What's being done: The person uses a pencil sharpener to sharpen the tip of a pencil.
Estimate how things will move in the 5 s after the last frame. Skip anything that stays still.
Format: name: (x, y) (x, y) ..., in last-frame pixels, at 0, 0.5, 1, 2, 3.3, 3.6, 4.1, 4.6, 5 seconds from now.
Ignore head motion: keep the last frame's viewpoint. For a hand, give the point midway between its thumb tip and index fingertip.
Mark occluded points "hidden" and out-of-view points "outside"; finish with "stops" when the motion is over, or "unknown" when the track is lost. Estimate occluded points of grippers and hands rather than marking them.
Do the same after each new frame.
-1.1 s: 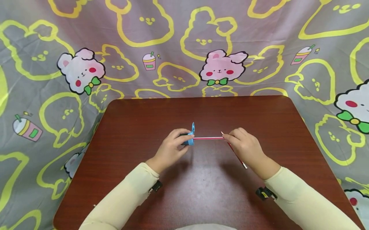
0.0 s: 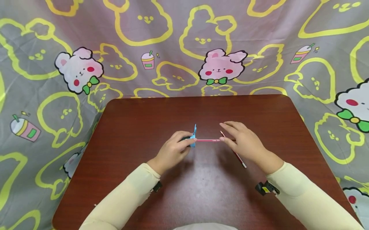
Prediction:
red and white striped pencil: (214, 140) (213, 135) (216, 145) (213, 137) (216, 150) (214, 142) (214, 138) (214, 143) (216, 148)
right hand: (221, 133) (223, 135) (222, 150) (220, 132) (224, 155) (220, 138) (223, 134) (222, 146) (224, 152)

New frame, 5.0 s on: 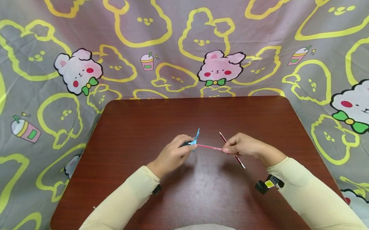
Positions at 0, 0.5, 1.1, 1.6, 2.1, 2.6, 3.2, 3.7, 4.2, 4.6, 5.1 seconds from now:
blue pencil sharpener: (193, 142) (191, 139) (190, 141) (191, 141) (187, 139) (186, 138) (185, 137) stops
red and white striped pencil: (215, 148) (213, 140) (212, 140) (214, 144) (218, 142) (221, 137) (230, 132) (239, 129) (246, 131) (249, 133) (252, 138)
left hand: (194, 148) (192, 143) (192, 143) (192, 146) (188, 143) (188, 142) stops
right hand: (223, 153) (219, 136) (222, 138) (220, 148) (227, 146) (228, 142) (235, 137) (243, 137) (249, 137) (252, 138) (253, 142)

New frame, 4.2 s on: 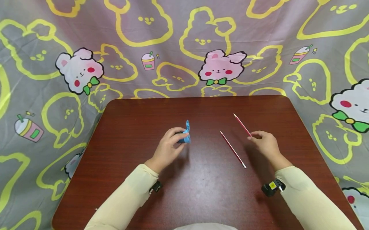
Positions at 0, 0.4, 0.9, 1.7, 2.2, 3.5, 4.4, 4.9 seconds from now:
red and white striped pencil: (247, 131) (250, 133) (253, 138) (253, 142) stops
right hand: (250, 137) (253, 137) (254, 141) (254, 145) (254, 145) (245, 138) (233, 151) (234, 153)

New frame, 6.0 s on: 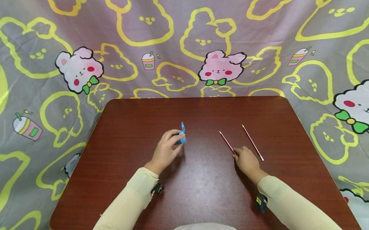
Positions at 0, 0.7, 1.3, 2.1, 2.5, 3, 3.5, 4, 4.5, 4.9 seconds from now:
blue pencil sharpener: (183, 136) (183, 136) (183, 136) (186, 136) (188, 136) (190, 139) (191, 139) (193, 141) (196, 141) (190, 138)
red and white striped pencil: (232, 149) (230, 145) (230, 137) (223, 137) (218, 137) (216, 139) (214, 139) (215, 143) (218, 143) (214, 136)
right hand: (234, 153) (235, 147) (236, 141) (232, 138) (227, 138) (225, 138) (222, 139) (220, 145) (221, 145) (223, 137)

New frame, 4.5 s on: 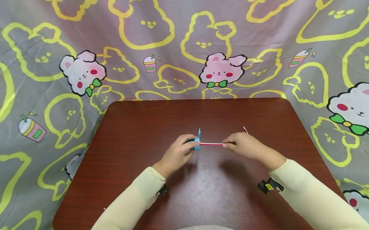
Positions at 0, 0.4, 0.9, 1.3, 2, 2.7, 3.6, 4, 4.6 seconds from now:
red and white striped pencil: (219, 144) (214, 137) (215, 143) (216, 147) (213, 140) (215, 146) (216, 147) (216, 141) (214, 142)
right hand: (222, 147) (224, 138) (224, 145) (225, 150) (225, 139) (226, 150) (224, 154) (221, 144) (224, 144)

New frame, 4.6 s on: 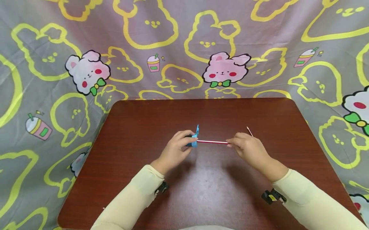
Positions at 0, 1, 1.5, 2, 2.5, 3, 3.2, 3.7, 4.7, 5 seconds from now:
right hand: (227, 144) (228, 137) (227, 153) (224, 140) (226, 138) (225, 152) (225, 153) (224, 139) (227, 150) (229, 151)

